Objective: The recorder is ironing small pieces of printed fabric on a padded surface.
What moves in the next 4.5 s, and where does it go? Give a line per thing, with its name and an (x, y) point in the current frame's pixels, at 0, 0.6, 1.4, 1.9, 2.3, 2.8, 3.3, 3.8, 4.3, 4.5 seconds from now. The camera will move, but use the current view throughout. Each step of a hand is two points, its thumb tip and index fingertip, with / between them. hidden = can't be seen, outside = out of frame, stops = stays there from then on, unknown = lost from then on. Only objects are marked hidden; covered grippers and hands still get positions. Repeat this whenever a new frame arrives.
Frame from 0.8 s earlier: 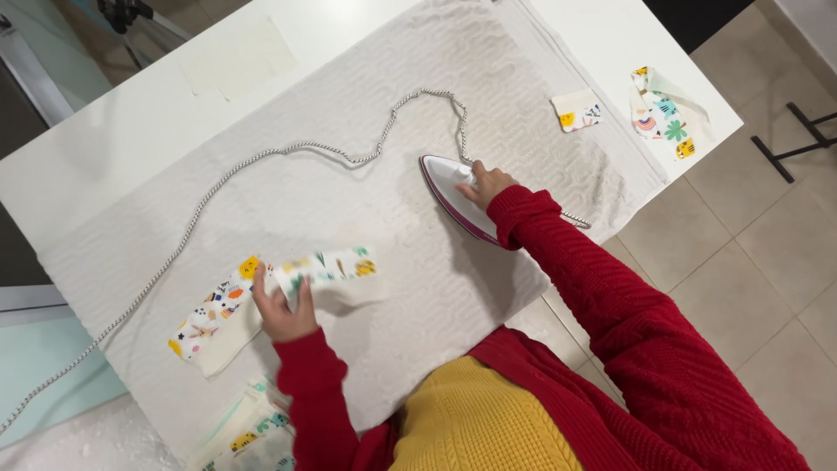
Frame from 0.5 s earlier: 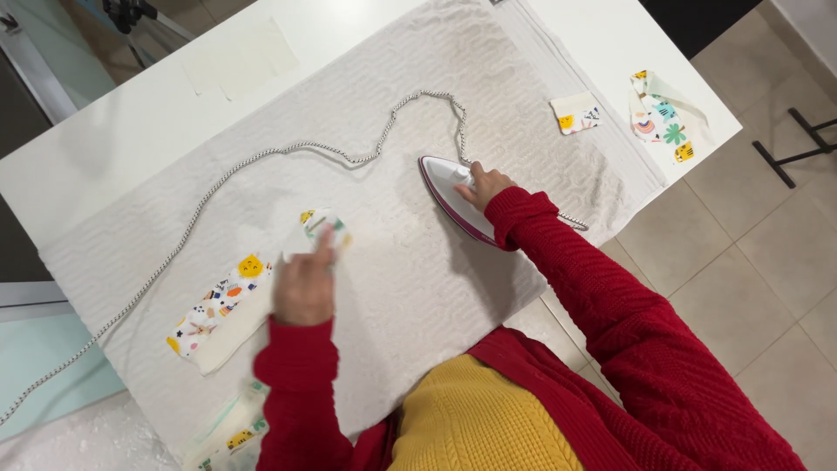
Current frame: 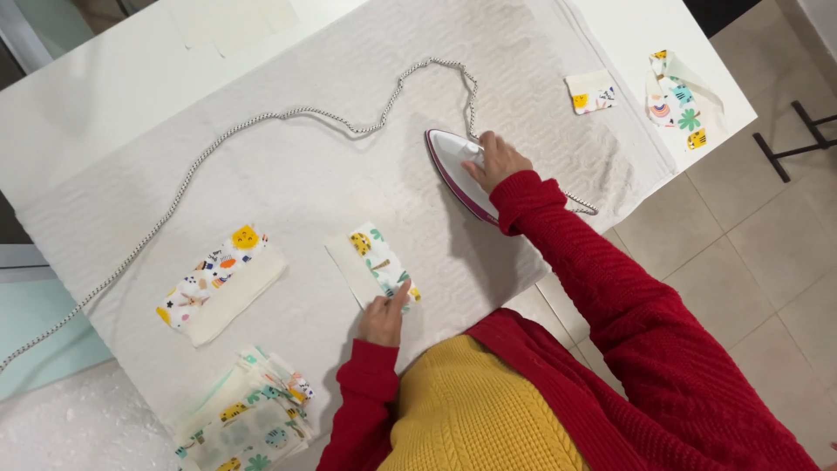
white and magenta iron: (479, 175) (488, 189) stops
jungle-print fabric piece with cream band: (374, 266) (387, 286) (396, 297) (389, 301) (386, 297) stops
left hand: (394, 309)/(405, 284) (368, 274)/(356, 245) (352, 260)/(347, 254) (341, 266)/(335, 264) (341, 269)/(338, 267) (342, 275)/(341, 268) (346, 283)/(348, 263) (377, 274)/(364, 250) (382, 271)/(365, 248) (383, 270)/(366, 246)
right hand: (464, 163)/(486, 144) (411, 323)/(385, 290) (363, 254)/(340, 232) (370, 248)/(366, 240) (372, 255)/(369, 242) (374, 247)/(371, 245) (380, 243)/(375, 243) (388, 241)/(379, 240) stops

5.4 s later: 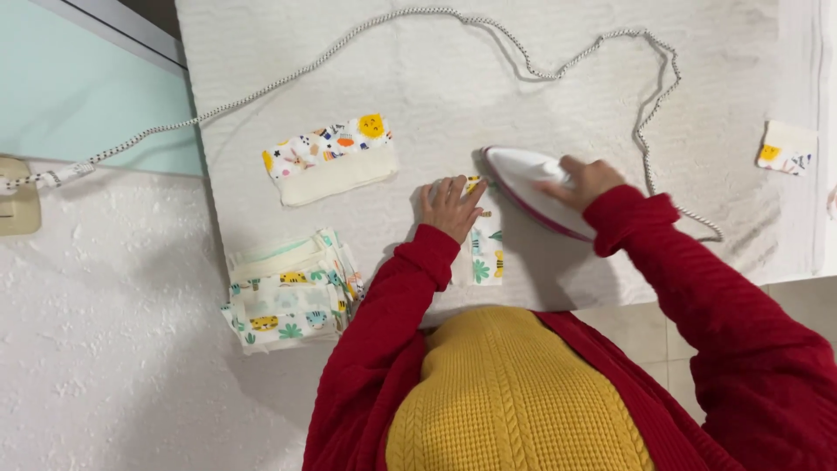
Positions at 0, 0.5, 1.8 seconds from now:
white and magenta iron: (549, 191) (525, 191) (472, 165)
left hand: (480, 210)/(482, 182) (468, 208)/(463, 188) (537, 149)/(551, 140)
right hand: (540, 184)/(565, 167) (516, 198)/(540, 171) (485, 143)/(477, 134)

